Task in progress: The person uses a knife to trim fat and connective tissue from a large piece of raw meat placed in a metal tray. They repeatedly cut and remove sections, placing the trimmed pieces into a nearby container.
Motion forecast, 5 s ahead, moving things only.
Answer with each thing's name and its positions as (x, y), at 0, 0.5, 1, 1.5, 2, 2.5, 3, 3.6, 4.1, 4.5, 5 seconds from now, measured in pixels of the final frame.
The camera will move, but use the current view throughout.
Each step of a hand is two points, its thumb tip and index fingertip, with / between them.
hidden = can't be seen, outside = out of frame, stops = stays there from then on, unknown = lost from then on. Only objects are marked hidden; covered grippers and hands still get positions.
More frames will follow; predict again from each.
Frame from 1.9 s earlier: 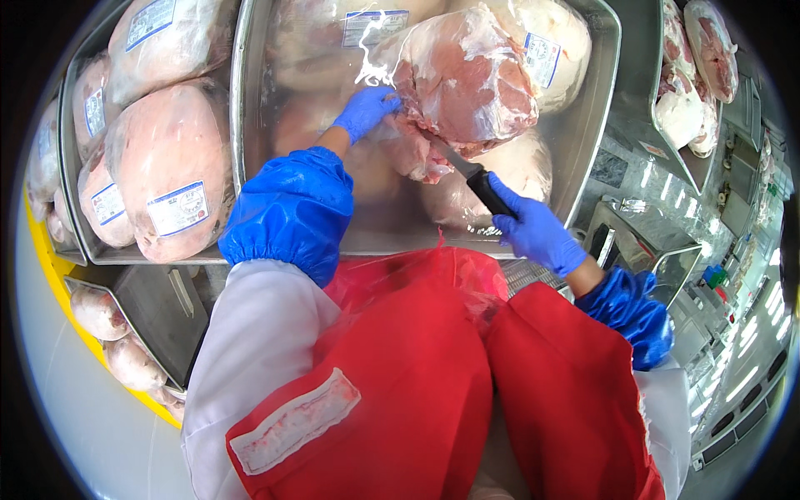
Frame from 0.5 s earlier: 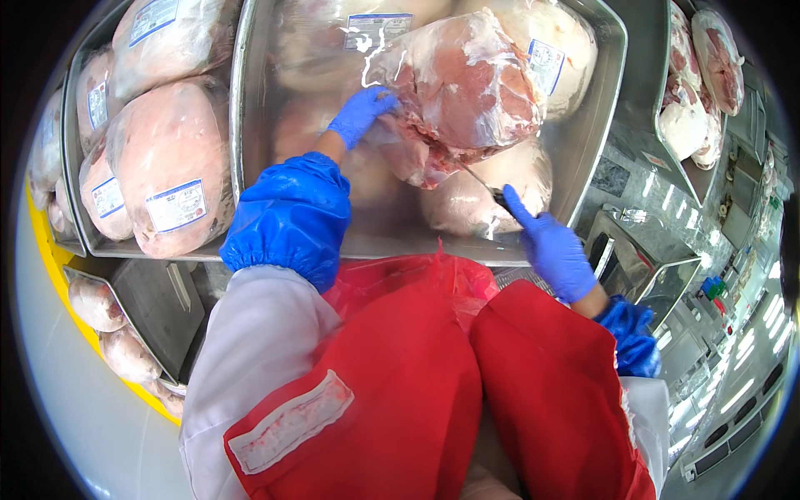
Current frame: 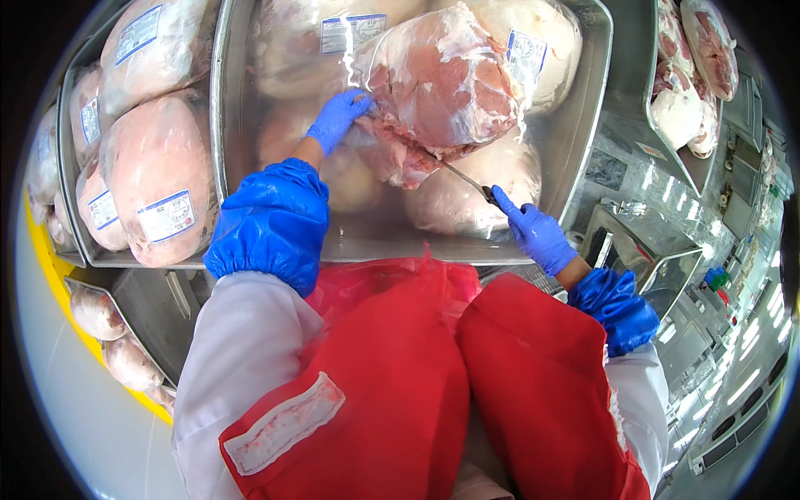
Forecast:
black-handled knife: (482, 190) (475, 182) (459, 190) (432, 189) (457, 183) (446, 194) (431, 187) (465, 187) (412, 205) (436, 189) (445, 204)
large unwrapped piece of raw meat: (438, 90) (434, 90) (431, 91) (426, 86) (428, 87) (424, 88) (427, 91) (429, 89) (426, 96) (419, 98) (397, 96)
left hand: (370, 101)/(374, 102) (366, 102)/(370, 101) (367, 102)/(370, 101) (360, 100)/(363, 99) (362, 99)/(367, 100) (360, 101)/(362, 104) (361, 100)/(365, 103) (362, 98)/(366, 104) (360, 96)/(363, 99) (357, 99)/(354, 103) (353, 107)/(348, 109)
right hand: (520, 224)/(499, 189) (509, 224)/(493, 184) (487, 222)/(471, 200) (458, 222)/(442, 198) (492, 219)/(472, 186) (466, 230)/(458, 194) (446, 224)/(446, 183) (503, 220)/(481, 193) (421, 256)/(418, 214) (447, 229)/(451, 180) (457, 243)/(463, 198)

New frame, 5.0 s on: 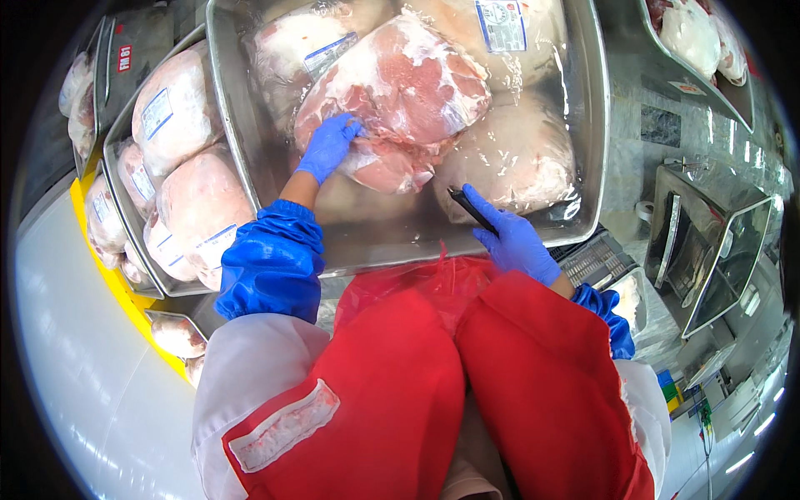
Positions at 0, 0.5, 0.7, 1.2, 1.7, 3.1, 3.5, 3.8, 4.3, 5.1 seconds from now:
black-handled knife: (456, 195) (465, 200) (471, 191) (469, 197) (474, 188) (601, 398) (602, 396) (599, 395) (628, 333) (513, 193)
left hand: (358, 125)/(357, 127) (377, 142)/(370, 137) (378, 141)/(378, 137) (405, 140)/(399, 134) (332, 139)/(327, 135) (655, 380)/(638, 363) (649, 378)/(634, 364) (643, 381)/(635, 366) (580, 213)/(576, 203) (426, 174)/(429, 171)
right hand: (479, 233)/(472, 185) (496, 237)/(484, 201) (503, 221)/(493, 191) (493, 232)/(489, 197) (504, 219)/(493, 187) (580, 408)/(589, 397) (586, 403)/(592, 391) (586, 398)/(591, 388) (603, 348)/(610, 333) (524, 243)/(529, 210)

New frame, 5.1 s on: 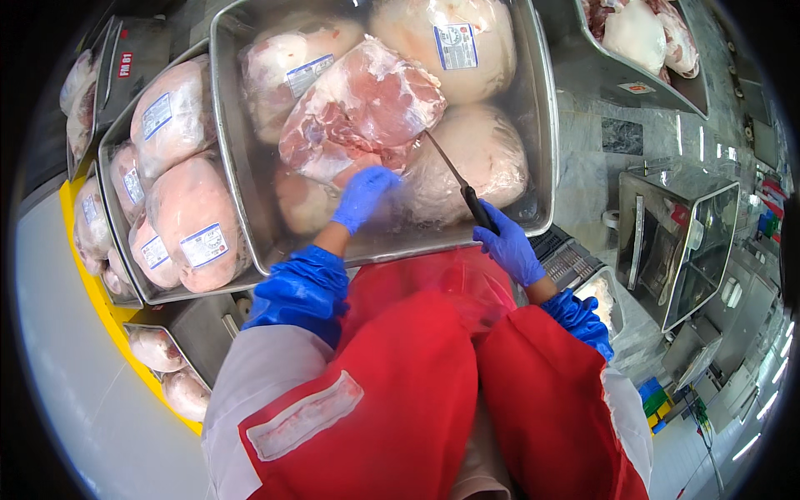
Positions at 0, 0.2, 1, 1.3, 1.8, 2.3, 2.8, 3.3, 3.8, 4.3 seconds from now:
black-handled knife: (465, 187) (471, 191) (430, 178) (415, 190) (408, 209) (406, 205) (392, 213) (380, 210) (403, 196) (382, 194)
left hand: (386, 176)/(389, 174) (355, 150)/(349, 143) (358, 172)/(347, 157) (336, 177)/(328, 160) (336, 174)/(329, 157) (336, 172)/(327, 156) (329, 168)/(321, 149) stops
right hand: (479, 232)/(482, 204) (499, 228)/(494, 191) (476, 193)/(449, 171) (455, 209)/(433, 181) (442, 241)/(430, 206) (428, 236)/(421, 204) (419, 250)/(413, 217) (397, 243)/(395, 212) (433, 228)/(418, 195) (398, 229)/(391, 199)

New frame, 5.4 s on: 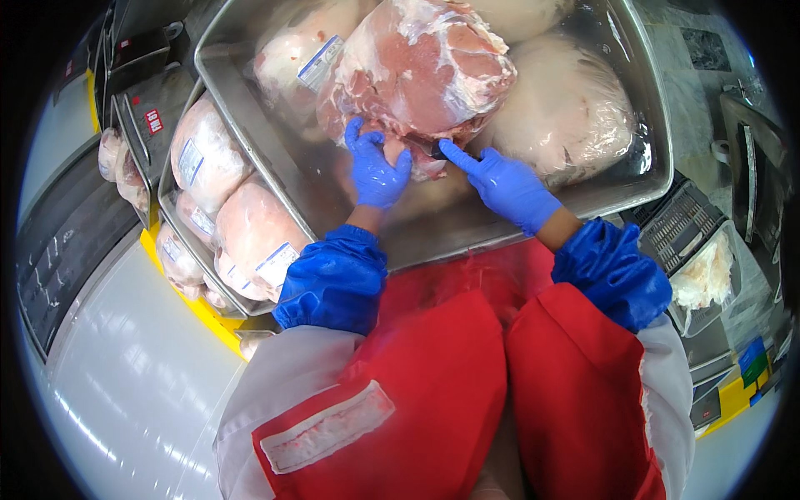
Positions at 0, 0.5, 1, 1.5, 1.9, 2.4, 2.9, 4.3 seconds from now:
black-handled knife: (438, 150) (470, 159) (470, 152) (443, 163) (444, 163) (461, 163) (421, 188) (450, 181)
left hand: (405, 150)/(379, 138) (408, 152)/(380, 141) (412, 151)/(385, 141) (418, 151)/(391, 138) (418, 152)/(392, 136) (418, 152)/(393, 142) (410, 154)/(389, 142) (380, 135)/(378, 134)
right hand: (484, 179)/(449, 148) (516, 186)/(483, 159) (527, 180)/(488, 148) (469, 199)/(456, 152) (479, 197)/(454, 154) (511, 198)/(478, 162) (435, 252)/(439, 190) (510, 222)/(466, 182)

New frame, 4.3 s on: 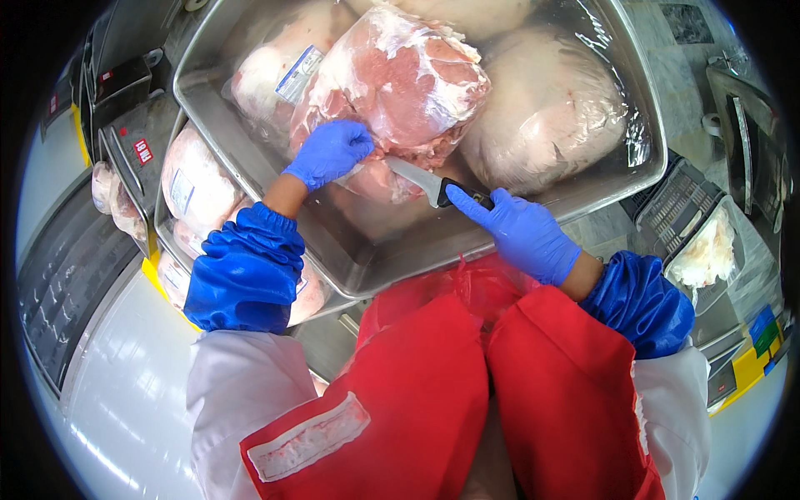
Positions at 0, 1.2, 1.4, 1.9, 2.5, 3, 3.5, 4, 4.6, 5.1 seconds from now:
black-handled knife: (440, 190) (458, 191) (460, 191) (470, 175) (461, 174) (478, 157) (511, 139) (506, 132) (493, 125) (510, 127)
large unwrapped piece of raw meat: (392, 97) (395, 98) (396, 99) (395, 99) (392, 101) (402, 94) (423, 80) (429, 77) (428, 72) (424, 67)
left hand: (367, 147)/(365, 145) (367, 152)/(379, 142) (365, 151)/(378, 144) (363, 154)/(367, 146) (376, 159)/(371, 149) (361, 150)/(343, 140) (380, 136)/(372, 129) (382, 136)/(377, 126) stops
right hand: (504, 226)/(456, 190) (518, 221)/(478, 192) (521, 218)/(480, 190) (530, 197)/(489, 165) (516, 193)/(482, 165) (533, 167)/(495, 145) (576, 154)/(526, 121) (561, 136)/(515, 116) (569, 117)/(504, 113) (557, 132)/(517, 112)

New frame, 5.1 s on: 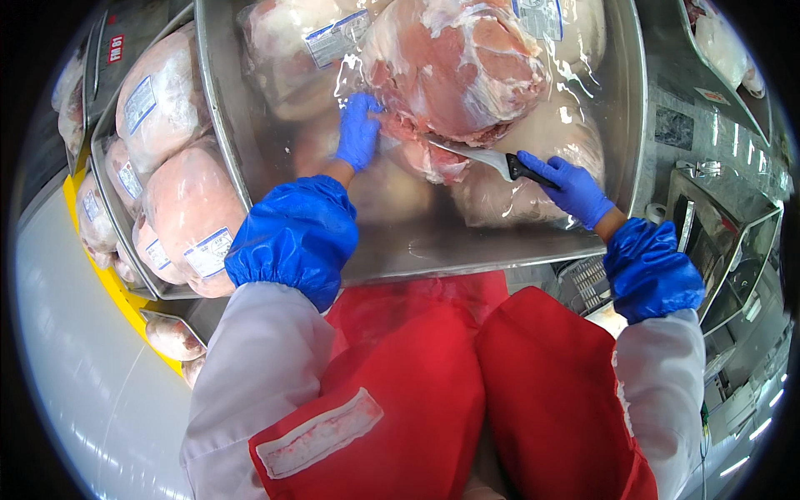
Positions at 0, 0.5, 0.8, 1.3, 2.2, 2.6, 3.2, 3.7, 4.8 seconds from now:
black-handled knife: (506, 165) (510, 165) (509, 159) (508, 149) (510, 139) (511, 141) (516, 143) (515, 137) (514, 211)
large unwrapped piece of raw meat: (450, 77) (460, 76) (449, 74) (447, 73) (439, 68) (445, 66) (440, 68) (442, 68) (409, 90)
left hand: (376, 121)/(374, 108) (383, 118)/(381, 109) (379, 119)/(376, 110) (376, 118)/(374, 108) (370, 117)/(367, 104) (372, 119)/(369, 107) (370, 118)/(366, 105) (371, 119)/(368, 108) (405, 148)/(399, 145)
right hand: (544, 184)/(521, 156) (556, 190)/(528, 159) (552, 182)/(525, 149) (548, 158)/(521, 136) (572, 142)/(542, 122) (562, 148)/(532, 125) (575, 147)/(539, 120) (567, 138)/(533, 117) (547, 238)/(546, 204)

